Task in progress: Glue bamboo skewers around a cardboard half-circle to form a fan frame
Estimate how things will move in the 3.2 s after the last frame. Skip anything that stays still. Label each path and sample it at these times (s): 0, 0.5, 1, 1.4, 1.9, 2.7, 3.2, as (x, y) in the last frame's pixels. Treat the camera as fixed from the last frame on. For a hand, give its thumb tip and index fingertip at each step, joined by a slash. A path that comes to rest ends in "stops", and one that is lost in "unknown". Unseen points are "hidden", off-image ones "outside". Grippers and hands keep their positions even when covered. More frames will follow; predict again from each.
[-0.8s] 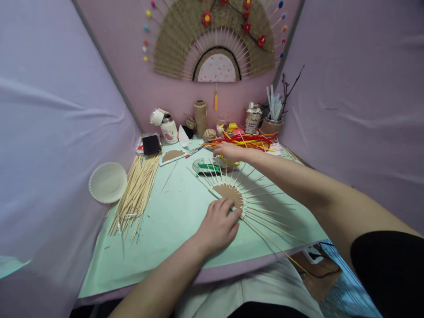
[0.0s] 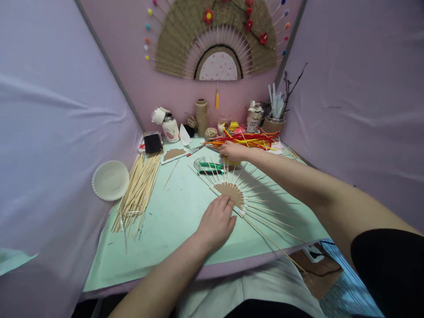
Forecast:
right hand: (226, 157)/(222, 159) (226, 156)/(218, 157) (222, 160)/(213, 156) (222, 161)/(215, 161) (222, 159)/(211, 157) (220, 164)/(207, 167) (215, 168)/(202, 171)

